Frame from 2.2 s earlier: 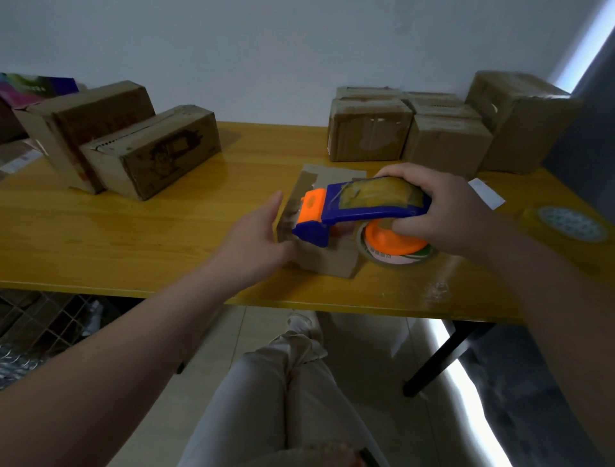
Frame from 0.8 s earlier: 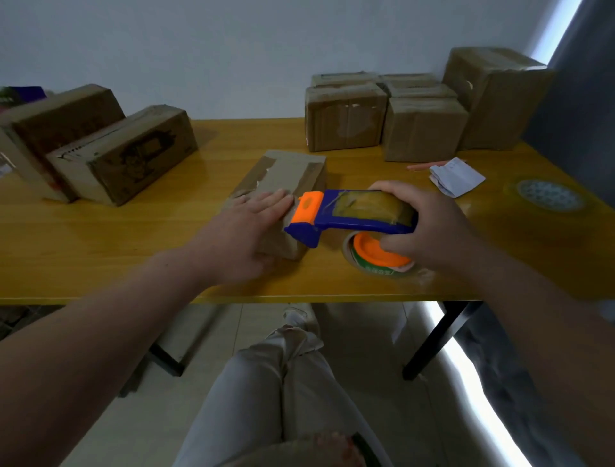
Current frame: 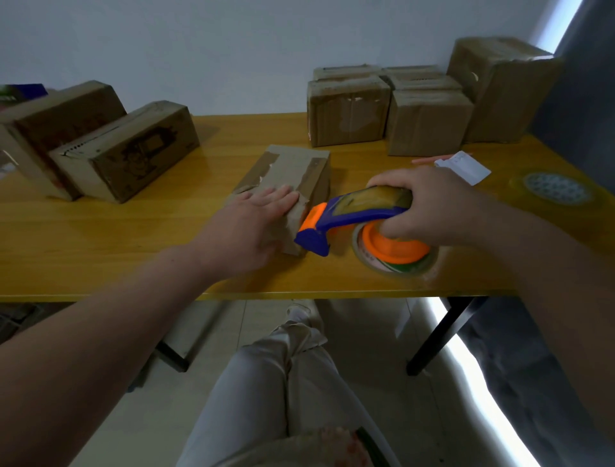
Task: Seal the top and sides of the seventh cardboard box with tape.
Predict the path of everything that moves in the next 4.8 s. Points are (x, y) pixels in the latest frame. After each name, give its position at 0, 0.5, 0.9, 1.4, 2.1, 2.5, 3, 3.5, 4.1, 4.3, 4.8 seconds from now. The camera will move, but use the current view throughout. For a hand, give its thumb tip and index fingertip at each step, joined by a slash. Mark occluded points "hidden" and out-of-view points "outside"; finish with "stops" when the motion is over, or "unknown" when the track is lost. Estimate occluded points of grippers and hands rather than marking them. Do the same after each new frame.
small plain cardboard box: (287, 195) (285, 194) (284, 194) (282, 195) (278, 194) (278, 193) (278, 193) (266, 192) (278, 167) (273, 171) (271, 207)
blue and orange tape dispenser: (373, 223) (382, 223) (404, 179) (396, 196) stops
left hand: (282, 243)/(302, 184) (281, 236)/(302, 183) (281, 229)/(301, 181) (279, 223)/(293, 195) (283, 224)/(288, 212) (280, 223)/(285, 212) (264, 226)/(275, 203) (239, 215)/(212, 174) (236, 153)/(225, 113) (231, 156)/(225, 120) (228, 220)/(237, 205)
right hand: (374, 227)/(356, 186) (380, 210)/(376, 201) (386, 187)/(422, 143) (320, 212)/(319, 213) (292, 228)/(294, 207) (290, 224)/(295, 217) (294, 213)/(299, 216) (257, 190)/(258, 193) (280, 113)/(282, 119) (271, 117)/(275, 124) (280, 187)/(284, 190)

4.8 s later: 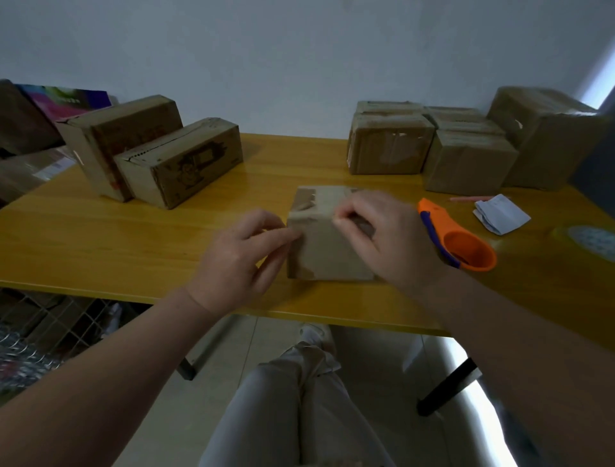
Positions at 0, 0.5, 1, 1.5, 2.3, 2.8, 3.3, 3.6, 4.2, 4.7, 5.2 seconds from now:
small plain cardboard box: (329, 234) (339, 241) (342, 242) (350, 240) (349, 237) (341, 239) (337, 217) (356, 179) (383, 153) (383, 150) (379, 150)
long cardboard box with black cartoon print: (182, 162) (182, 162) (182, 162) (182, 162) (182, 162) (182, 162) (182, 162) (182, 162) (182, 162) (177, 154) (194, 148)
left hand: (287, 242)/(295, 228) (332, 246)/(336, 222) (326, 274)/(337, 226) (364, 263)/(349, 214) (381, 263)/(357, 215) (324, 273)/(322, 205) (289, 230)/(289, 210) (290, 194)/(281, 188) (297, 164)/(293, 163) (229, 155)/(227, 134) (198, 175)/(203, 151)
right hand: (340, 216)/(341, 219) (360, 246)/(355, 230) (370, 236)/(357, 226) (394, 226)/(372, 215) (396, 225)/(375, 212) (380, 239)/(354, 217) (356, 258)/(299, 193) (349, 229)/(306, 172) (367, 178)/(347, 156) (338, 174)/(336, 155) (326, 182)/(321, 164)

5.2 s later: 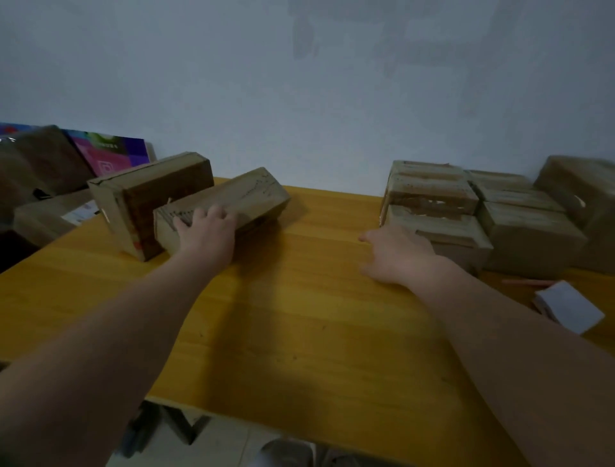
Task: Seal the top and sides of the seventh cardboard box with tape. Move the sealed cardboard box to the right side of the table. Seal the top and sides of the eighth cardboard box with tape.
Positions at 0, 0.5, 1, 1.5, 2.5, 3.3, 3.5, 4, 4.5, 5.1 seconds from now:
blue and orange tape dispenser: (512, 346) (512, 346) (512, 346) (527, 385) (442, 325) (455, 333) (452, 339) (438, 339) (424, 339) (427, 339)
long cardboard box with black cartoon print: (223, 212) (211, 224) (287, 264) (373, 342) (388, 361) stops
left hand: (225, 240)/(232, 214) (208, 245)/(193, 226) (277, 288)/(265, 243) (317, 371)/(333, 298) (306, 351)/(355, 301) (347, 278)/(351, 286) (338, 287)/(339, 290) (254, 277)/(253, 283) (270, 290)/(261, 303) (286, 287)/(293, 276)
right hand: (364, 260)/(358, 237) (312, 262)/(305, 235) (396, 303)/(402, 285) (517, 376)/(519, 334) (423, 306)/(425, 246) (443, 314)/(439, 256) (436, 317)/(427, 256) (431, 306)/(409, 257) (427, 306)/(401, 263) (424, 301)/(402, 263)

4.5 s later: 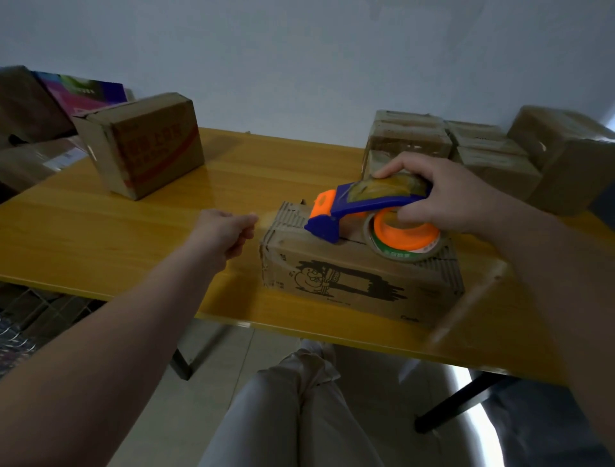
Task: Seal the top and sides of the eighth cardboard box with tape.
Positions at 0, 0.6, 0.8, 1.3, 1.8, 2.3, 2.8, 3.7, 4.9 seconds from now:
blue and orange tape dispenser: (380, 212) (379, 210) (378, 211) (374, 211) (422, 215) (366, 205) (391, 223) (383, 219) (402, 237)
long cardboard box with black cartoon print: (358, 266) (358, 265) (360, 266) (361, 266) (362, 266) (308, 253) (303, 250) (307, 248) (309, 248)
left hand: (257, 216)/(249, 227) (272, 211)/(277, 204) (301, 237)/(297, 230) (341, 255)/(338, 217) (340, 256)/(326, 204) (288, 263)/(311, 214) (275, 256)/(304, 198) (357, 275)/(342, 211) (400, 286)/(363, 230)
right hand: (392, 216)/(371, 178) (390, 212)/(372, 178) (388, 211)/(372, 178) (391, 212)/(375, 178) (459, 227)/(440, 185) (393, 212)/(379, 170) (420, 233)/(399, 190) (407, 224)/(395, 183) (436, 254)/(429, 211)

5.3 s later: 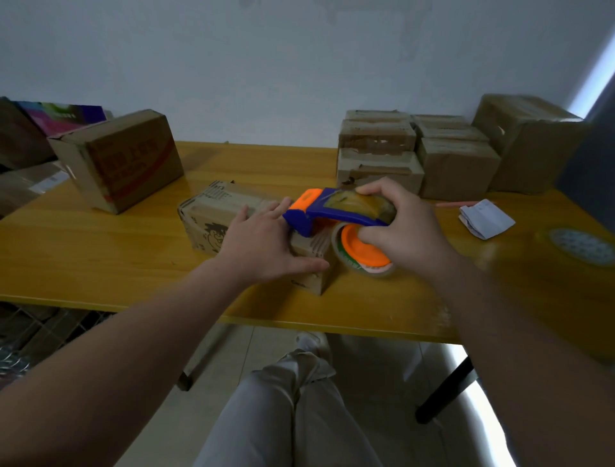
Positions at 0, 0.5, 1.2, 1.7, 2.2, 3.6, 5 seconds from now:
blue and orange tape dispenser: (346, 222) (392, 239) (370, 242) (361, 254) (370, 264) (370, 207) (363, 243)
long cardboard box with black cartoon print: (255, 234) (263, 233) (253, 227) (253, 228) (253, 226) (287, 229) (287, 229)
left hand: (332, 262)/(309, 219) (324, 261)/(301, 198) (304, 255)/(317, 205) (303, 255)/(317, 206) (306, 253)/(318, 204) (281, 192)/(285, 189) (236, 225)/(228, 242)
right hand: (356, 232)/(353, 190) (408, 250)/(399, 208) (384, 259)/(382, 212) (364, 250)/(360, 219) (369, 254)/(362, 237) (377, 227)/(386, 174) (378, 260)/(361, 201)

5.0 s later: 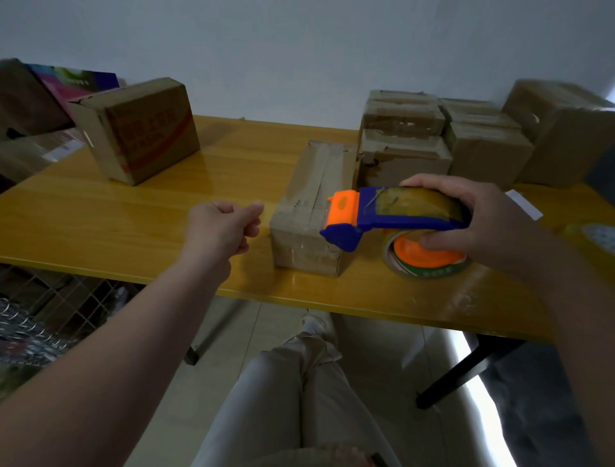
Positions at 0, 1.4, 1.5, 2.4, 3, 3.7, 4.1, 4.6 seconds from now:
blue and orange tape dispenser: (399, 224) (397, 235) (397, 235) (396, 236) (396, 234) (395, 244) (403, 243) (401, 252)
left hand: (262, 201)/(254, 218) (276, 250)/(290, 250) (273, 249)/(287, 245) (298, 256)/(289, 180) (319, 267)/(331, 200) (311, 265)/(325, 202) (309, 271)/(329, 207) (303, 268)/(330, 209)
right hand: (412, 244)/(401, 180) (407, 257)/(401, 194) (408, 257)/(400, 193) (407, 261)/(405, 199) (407, 257)/(401, 192) (408, 260)/(397, 204) (413, 262)/(406, 200) (408, 261)/(386, 215)

